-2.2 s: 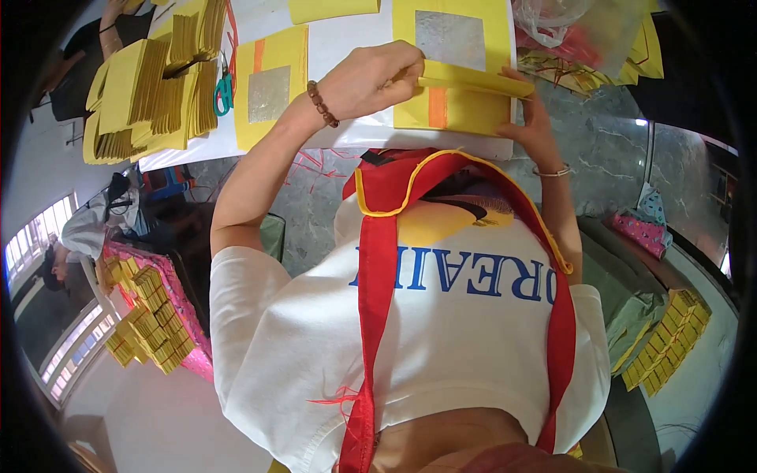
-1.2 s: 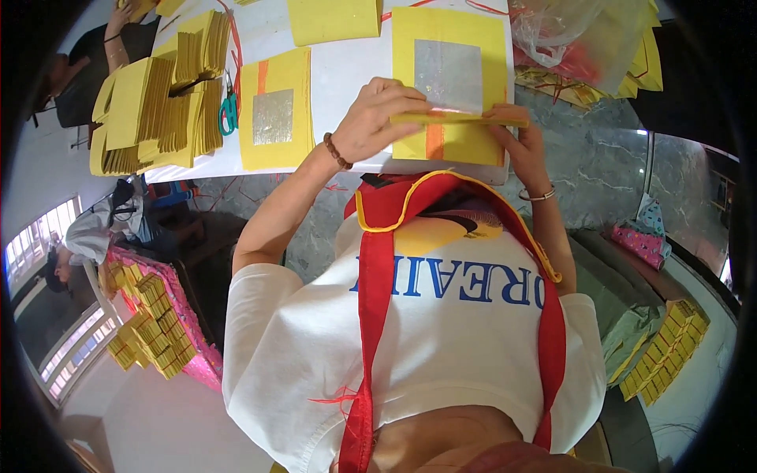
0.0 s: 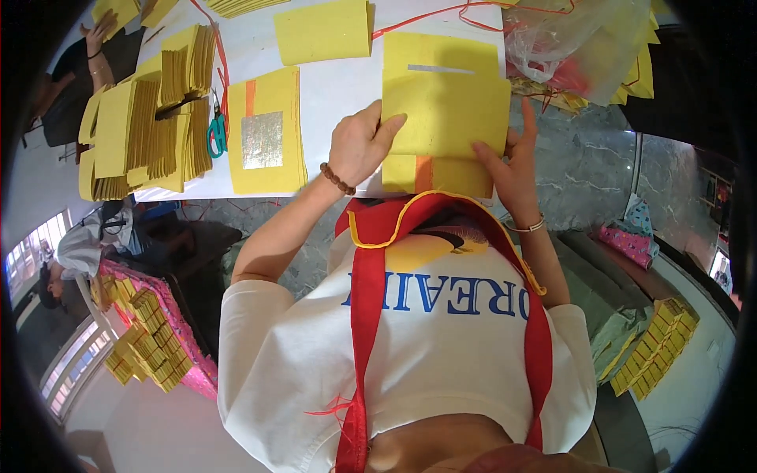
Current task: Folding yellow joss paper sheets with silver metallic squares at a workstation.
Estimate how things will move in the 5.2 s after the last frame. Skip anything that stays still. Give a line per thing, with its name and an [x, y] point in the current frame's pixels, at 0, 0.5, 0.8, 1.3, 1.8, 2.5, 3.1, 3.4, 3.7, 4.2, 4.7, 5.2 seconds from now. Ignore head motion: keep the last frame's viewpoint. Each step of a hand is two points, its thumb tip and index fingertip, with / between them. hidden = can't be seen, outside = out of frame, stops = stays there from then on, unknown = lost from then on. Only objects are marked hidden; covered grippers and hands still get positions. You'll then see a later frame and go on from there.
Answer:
bunch of yellow joss paper sheets: [445, 115] [442, 115] [444, 116] [439, 118] [444, 109] [325, 34] [329, 35] [328, 32] [330, 30] [321, 31] stops
left hand: [399, 119]/[387, 120] [402, 109]/[390, 101] [418, 107]/[412, 72] [451, 146]/[467, 107] [450, 164]/[467, 128] [324, 54]/[338, 26] [330, 58]/[346, 31] [334, 56]/[346, 29] [337, 54]/[343, 24] [409, 177]/[434, 151] [418, 167]/[418, 159] [411, 158]/[414, 158]
right hand: [481, 139]/[495, 107] [475, 136]/[483, 111] [474, 135]/[484, 110] [474, 151]/[495, 118] [457, 181]/[465, 142] [524, 145]/[519, 129] [513, 148]/[510, 132] [511, 149]/[508, 134] [500, 150]/[501, 132] [484, 145]/[478, 133] [515, 135]/[483, 128] [515, 132]/[483, 127]

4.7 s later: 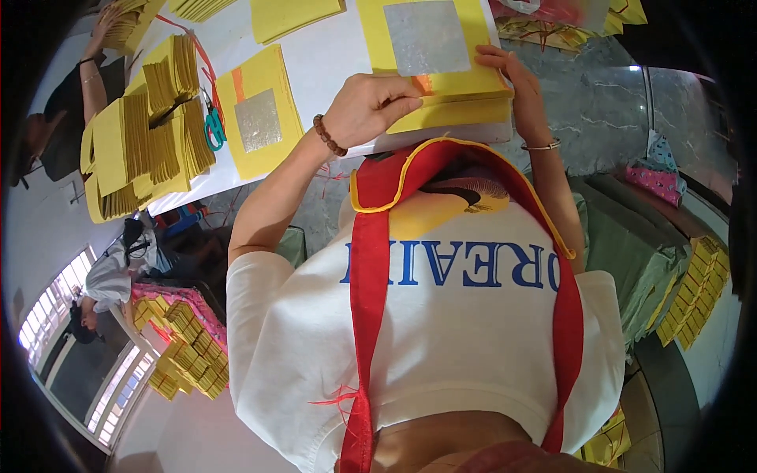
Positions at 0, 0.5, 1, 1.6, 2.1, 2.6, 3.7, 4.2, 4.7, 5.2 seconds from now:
bunch of yellow joss paper sheets: [428, 45] [426, 43] [426, 42] [432, 63] [431, 42] [422, 38] [424, 41] outside [294, 5] [297, 7]
left hand: [416, 104]/[416, 97] [408, 98]/[412, 98] [405, 88]/[408, 90] [376, 97]/[406, 75] [387, 73]/[386, 71] [387, 69]/[354, 32] [449, 87]/[447, 38] [389, 33]/outside [303, 24]/outside [309, 33]/outside
right hand: [512, 57]/[477, 58] [511, 54]/[477, 57] [492, 73]/[479, 62] [483, 95]/[482, 76] [471, 68]/[467, 53] [468, 55]/[472, 30] [447, 117]/[456, 68] [527, 68]/[520, 39] [497, 84]/[494, 66] [494, 88]/[491, 67]

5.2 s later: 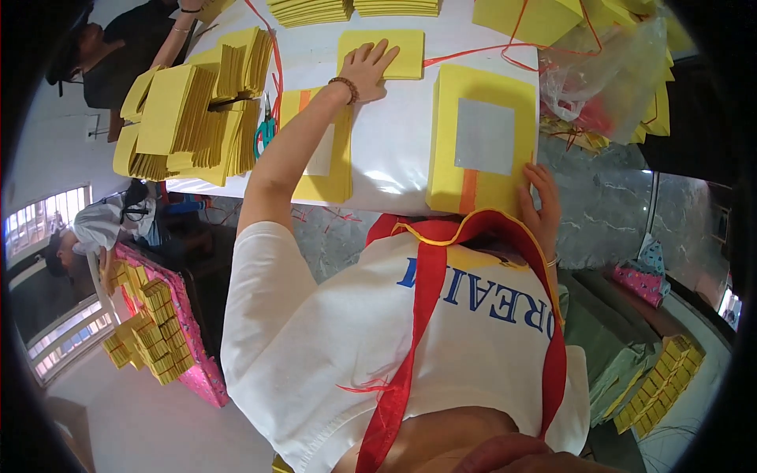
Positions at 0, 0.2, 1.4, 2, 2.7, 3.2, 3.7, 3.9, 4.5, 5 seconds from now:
bunch of yellow joss paper sheets: hidden hidden hidden hidden hidden [485, 140] [485, 142] [485, 141] [486, 134] [482, 159]
left hand: [379, 81]/[395, 47] [383, 81]/[395, 45] [458, 208]/[470, 189] [460, 177]/[443, 132] [468, 174]/[462, 136] [448, 207]/[463, 195] [454, 185]/[453, 179] [452, 181]/[451, 176] [432, 164]/[462, 149] [437, 190]/[447, 177]
right hand: [524, 188]/[527, 170] [520, 190]/[522, 170] [565, 191]/[543, 152] [555, 183]/[537, 147] [556, 184]/[536, 148] [516, 193]/[511, 180] [543, 187]/[513, 182] [546, 190]/[514, 180] [515, 191]/[518, 173] [509, 207]/[509, 189]

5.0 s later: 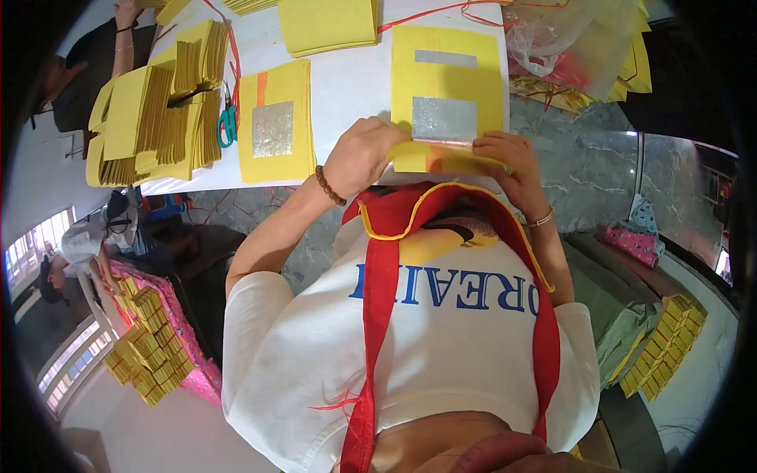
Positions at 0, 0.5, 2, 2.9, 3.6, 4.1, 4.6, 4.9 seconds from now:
bunch of yellow joss paper sheets: [447, 116] [447, 106] [444, 117] [336, 20] [343, 25] [335, 20] [327, 29] [327, 29]
left hand: [400, 152]/[410, 138] [406, 102]/[397, 106] [451, 162]/[466, 118] [324, 30]/[347, 6] [332, 52]/[351, 18] [347, 54]/[359, 24] [419, 170]/[429, 129] [417, 162]/[424, 144]
right hand: [482, 165]/[481, 146] [484, 124]/[491, 97] [455, 167]/[468, 129] [524, 142]/[516, 121] [505, 142]/[501, 128] [494, 135]/[493, 120] [491, 129]/[490, 117] [496, 128]/[490, 117]

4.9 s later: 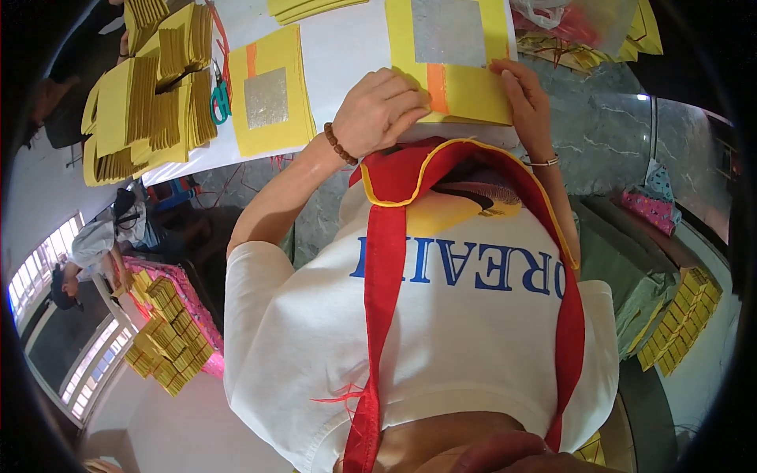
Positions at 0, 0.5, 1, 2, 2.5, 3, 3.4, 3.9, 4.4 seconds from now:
left hand: [421, 115]/[426, 95] [416, 86]/[413, 83] [413, 80]/[415, 77] [406, 98]/[410, 83] [403, 85]/[376, 41] [408, 82]/[378, 41] [435, 70]/[437, 24] [459, 88]/[464, 44] [460, 94]/[465, 48]
right hand: [504, 76]/[496, 66] [517, 80]/[498, 68] [493, 88]/[493, 70] [489, 97]/[487, 82] [483, 74]/[491, 45] [480, 69]/[490, 44] [478, 68]/[488, 42] [461, 104]/[476, 59] [501, 82]/[493, 57]

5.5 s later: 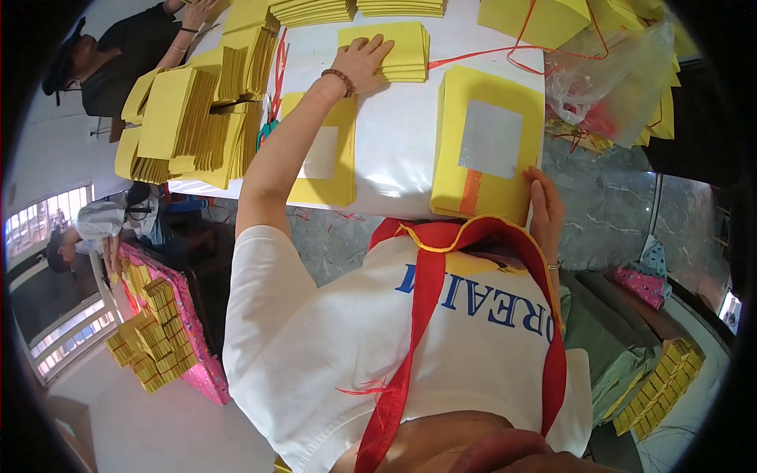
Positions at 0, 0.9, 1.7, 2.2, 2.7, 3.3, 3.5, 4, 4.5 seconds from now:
left hand: [376, 73]/[393, 40] [389, 82]/[395, 48] [389, 72]/[392, 42] [425, 114]/[424, 97] unknown
right hand: [536, 184]/[529, 171] [528, 180]/[527, 168] [526, 182]/[526, 167] [553, 144]/[550, 125] [552, 118]/[539, 97] unknown

